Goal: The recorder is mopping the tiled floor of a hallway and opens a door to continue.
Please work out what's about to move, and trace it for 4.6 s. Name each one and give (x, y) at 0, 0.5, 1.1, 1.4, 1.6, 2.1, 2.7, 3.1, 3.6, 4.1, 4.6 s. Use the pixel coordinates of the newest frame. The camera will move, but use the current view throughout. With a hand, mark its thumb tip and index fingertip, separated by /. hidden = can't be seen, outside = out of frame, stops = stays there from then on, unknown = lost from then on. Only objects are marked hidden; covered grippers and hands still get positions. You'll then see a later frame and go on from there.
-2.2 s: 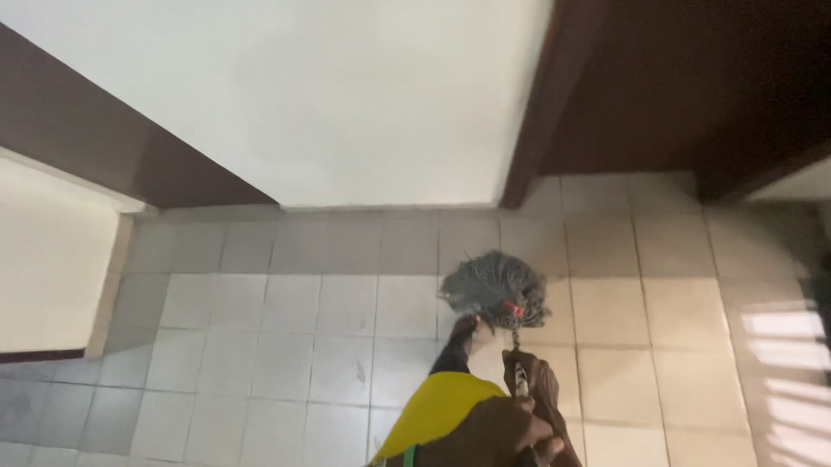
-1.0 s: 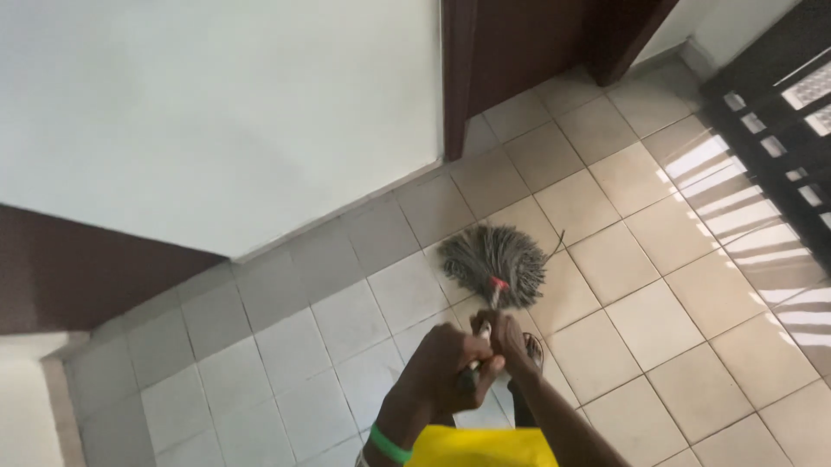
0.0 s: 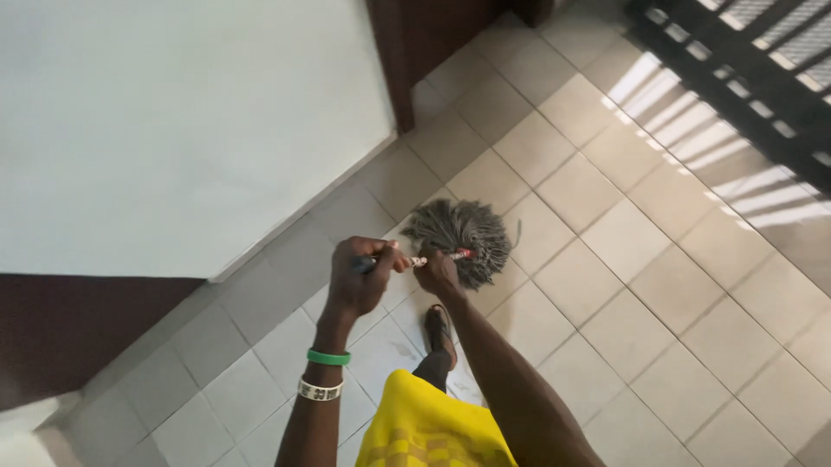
grey string mop with patterned handle: (464, 252) (579, 356) (555, 372) (615, 437) outside (597, 359) (686, 354) (640, 413) (641, 393) (612, 380) (594, 391)
left hand: (401, 244)/(404, 266) (503, 363)/(497, 375) (549, 462)/outside (532, 454)/(523, 465) outside outside (613, 415)/(596, 419) (641, 436)/(612, 433) outside outside outside
right hand: (417, 261)/(422, 260) (498, 338)/(502, 345) (474, 367)/(478, 370) (510, 411)/(509, 409) (531, 427)/(532, 428) (515, 350)/(515, 348) (564, 337)/(571, 338) (540, 362)/(544, 366) (559, 362)/(557, 369) (529, 353)/(528, 356) (540, 390)/(539, 395)

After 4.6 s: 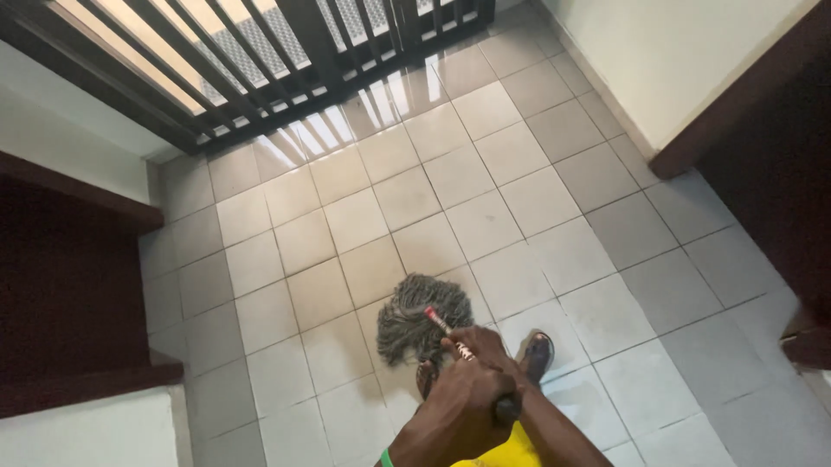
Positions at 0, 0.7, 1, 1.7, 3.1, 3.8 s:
grey string mop with patterned handle: (430, 315) (531, 272) (458, 316) (620, 272) (565, 299) (579, 320)
left hand: (504, 411)/(501, 412) (511, 390)/(491, 398) (532, 400)/(517, 400) (578, 418)/(561, 420) (533, 434)/(520, 421) (491, 393)/(487, 385)
right hand: (441, 348)/(449, 349) (489, 315)/(487, 321) (452, 343)/(463, 348) (563, 316)/(569, 319) (529, 310)/(532, 323) (523, 327)/(522, 335)

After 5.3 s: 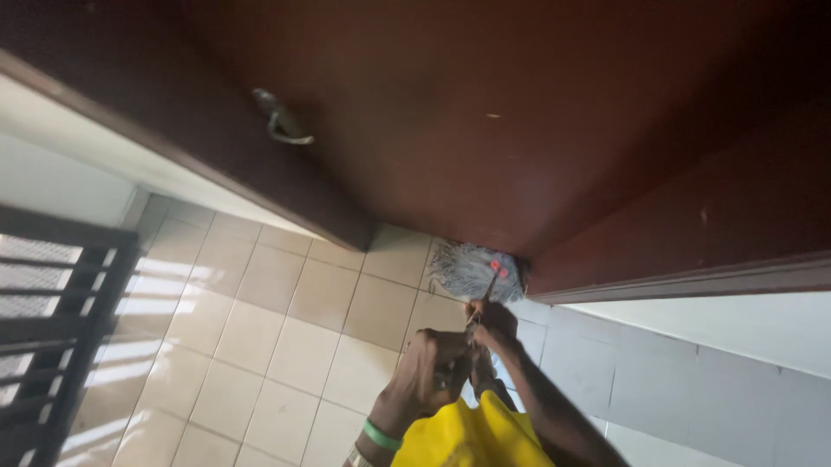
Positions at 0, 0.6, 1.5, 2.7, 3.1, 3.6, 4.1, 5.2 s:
grey string mop with patterned handle: (492, 272) (521, 293) (484, 236) (449, 116) (523, 104) (418, 102) (431, 116) (427, 171)
left hand: (474, 360)/(469, 358) (475, 358)/(472, 367) (432, 295)/(430, 297) (455, 142)/(462, 155) (507, 124)/(503, 136) (489, 74)/(499, 90) (479, 76)/(487, 91) (496, 81)/(500, 97)
right hand: (465, 320)/(470, 319) (467, 326)/(477, 333) (449, 295)/(450, 292) (450, 197)/(451, 192) (501, 178)/(502, 176) (444, 168)/(452, 164) (457, 168)/(451, 168) (466, 177)/(460, 183)

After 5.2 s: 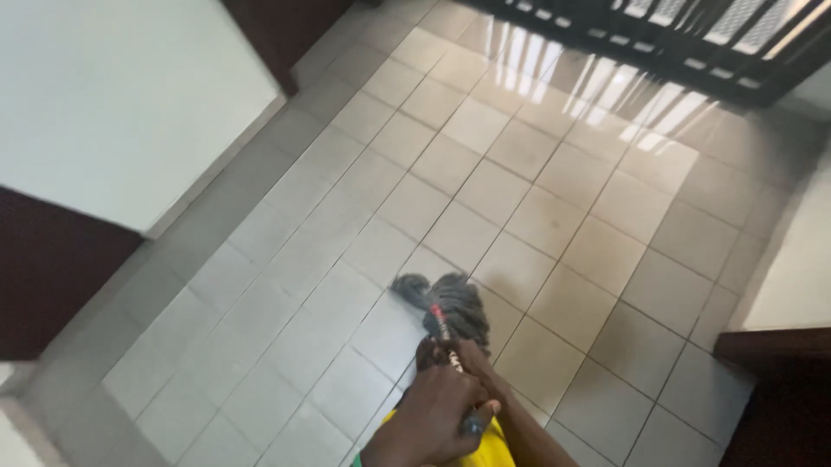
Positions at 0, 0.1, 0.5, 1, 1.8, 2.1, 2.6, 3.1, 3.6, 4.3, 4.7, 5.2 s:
grey string mop with patterned handle: (439, 313) (451, 313) (537, 328) (358, 249) (453, 258) (397, 200) (295, 206) (329, 229) (265, 182) (346, 138) (260, 164) (238, 154)
left hand: (489, 417)/(473, 417) (480, 396)/(466, 399) (454, 363)/(447, 379) (330, 294)/(322, 299) (386, 264)/(392, 273) (350, 239)/(354, 240) (340, 225)/(335, 238) (267, 232)/(271, 251) (229, 173)/(228, 199) (252, 184)/(256, 198) (205, 190)/(204, 201) (153, 150)/(159, 164)
right hand: (446, 362)/(444, 354) (447, 355)/(443, 349) (486, 361)/(491, 361) (362, 283)/(371, 286) (443, 281)/(449, 287) (404, 240)/(410, 246) (330, 242)/(343, 240) (341, 269)/(351, 270) (304, 226)/(307, 222) (355, 214)/(359, 211) (278, 228)/(296, 232) (281, 208)/(284, 207)

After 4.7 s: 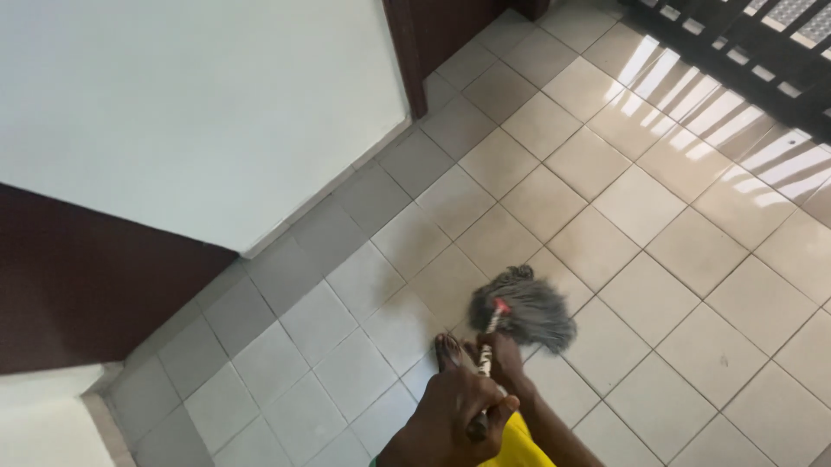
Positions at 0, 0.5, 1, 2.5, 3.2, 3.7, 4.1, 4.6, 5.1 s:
grey string mop with patterned handle: (504, 309) (478, 281) (515, 238) (331, 169) (411, 119) (352, 120) (419, 80) (375, 103) (329, 113)
left hand: (509, 414)/(494, 417) (461, 334)/(451, 341) (416, 281)/(406, 291) (343, 212)/(329, 223) (378, 192)/(375, 198) (418, 123)/(403, 144) (432, 97)/(424, 111) (386, 84)/(379, 95) (313, 109)/(312, 107)
right hand: (466, 356)/(483, 367) (467, 323)/(466, 318) (455, 288)/(462, 286) (349, 225)/(354, 225) (400, 189)/(413, 187) (381, 170)/(383, 175) (441, 154)/(432, 150) (394, 181)/(391, 177) (372, 176)/(364, 177)

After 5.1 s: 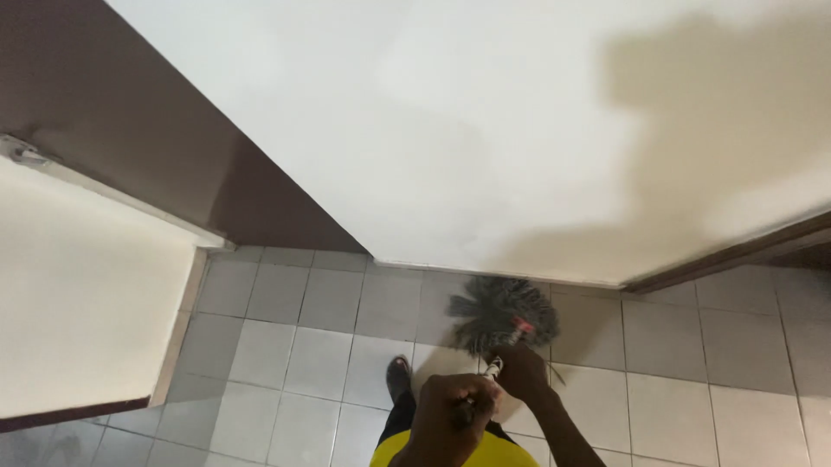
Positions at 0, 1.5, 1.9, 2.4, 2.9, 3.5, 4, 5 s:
grey string mop with patterned handle: (517, 323) (498, 281) (392, 260) (408, 264) (444, 275) (379, 260) (473, 291) (454, 290)
left hand: (491, 404)/(491, 403) (388, 313)/(385, 320) (324, 297)/(314, 301) (290, 274)/(307, 283) (347, 304)/(344, 305) (388, 335)/(364, 347) (369, 343)/(366, 342) (416, 385)/(398, 385)
right hand: (501, 373)/(493, 363) (461, 340)/(465, 332) (377, 309)/(381, 311) (371, 311)/(379, 309) (408, 321)/(414, 319) (394, 325)/(388, 324) (423, 336)/(431, 338) (447, 358)/(439, 340)

